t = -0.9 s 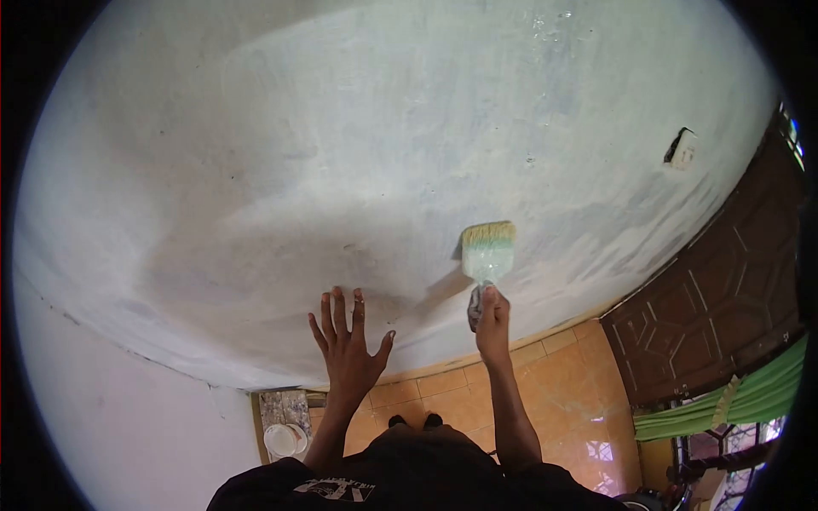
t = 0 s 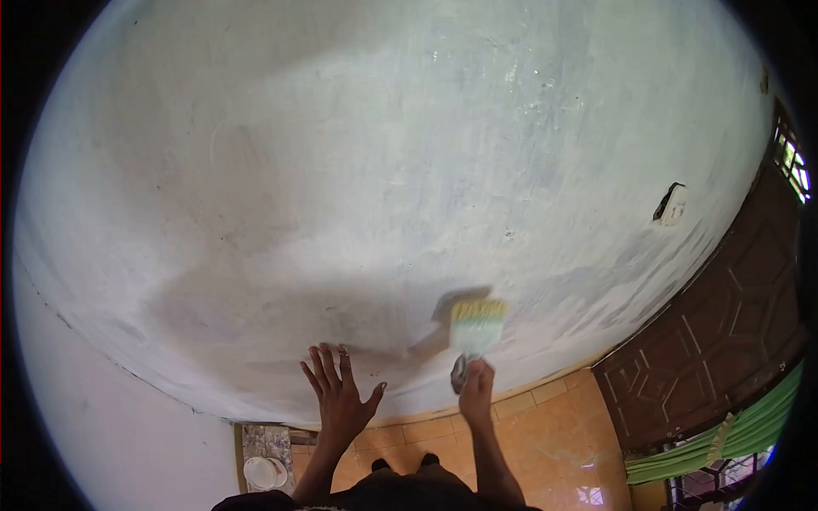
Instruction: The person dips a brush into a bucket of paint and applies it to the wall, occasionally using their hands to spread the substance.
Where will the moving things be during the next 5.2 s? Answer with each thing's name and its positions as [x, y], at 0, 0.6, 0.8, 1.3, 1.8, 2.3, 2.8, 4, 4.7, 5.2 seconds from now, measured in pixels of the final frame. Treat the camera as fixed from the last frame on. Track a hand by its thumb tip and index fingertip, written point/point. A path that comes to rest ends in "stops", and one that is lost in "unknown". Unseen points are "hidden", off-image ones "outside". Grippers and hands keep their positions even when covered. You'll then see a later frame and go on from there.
wide paintbrush with yellow bristles: [476, 336] [473, 327] [461, 338] [460, 341] [451, 343] [445, 361] [365, 367] [306, 359] [251, 343] [248, 372]
left hand: [379, 387]/[339, 346] [378, 377]/[347, 344] [382, 358]/[356, 327] [397, 338]/[367, 307] unknown
right hand: [474, 358]/[462, 380] [472, 355]/[465, 375] [464, 354]/[459, 375] [463, 360]/[460, 380] [456, 360]/[451, 380] [447, 373]/[444, 392] [372, 381]/[371, 399] [306, 383]/[311, 402] [250, 368]/[254, 387] [249, 390]/[255, 408]

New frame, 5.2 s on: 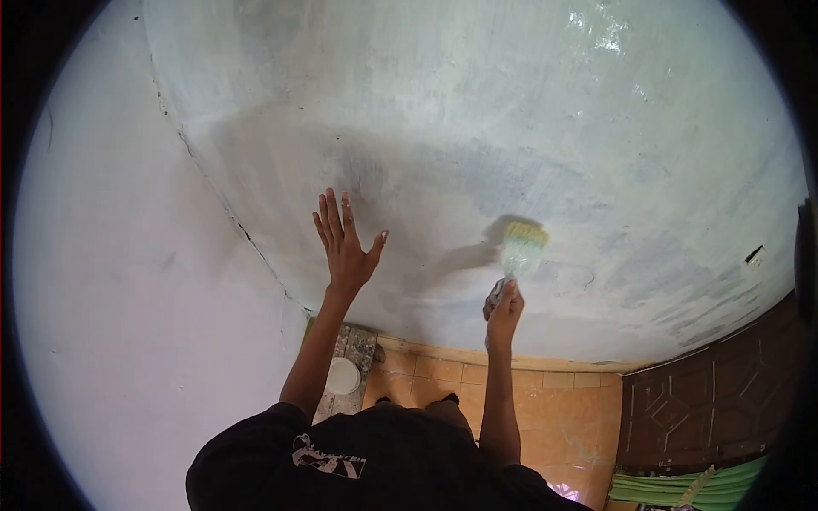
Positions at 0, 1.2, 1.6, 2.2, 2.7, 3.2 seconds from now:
wide paintbrush with yellow bristles: [520, 257] [483, 228] [377, 201] [347, 212] [359, 228] [473, 258]
left hand: [384, 228]/[346, 191] [384, 277]/[361, 243] [371, 307]/[353, 277] [322, 287]/[300, 260] [339, 306]/[322, 278] [424, 285]/[416, 246]
right hand: [517, 273]/[503, 294] [478, 251]/[467, 273] [376, 234]/[374, 245] [343, 236]/[346, 248] [363, 253]/[366, 253] [471, 275]/[460, 291]

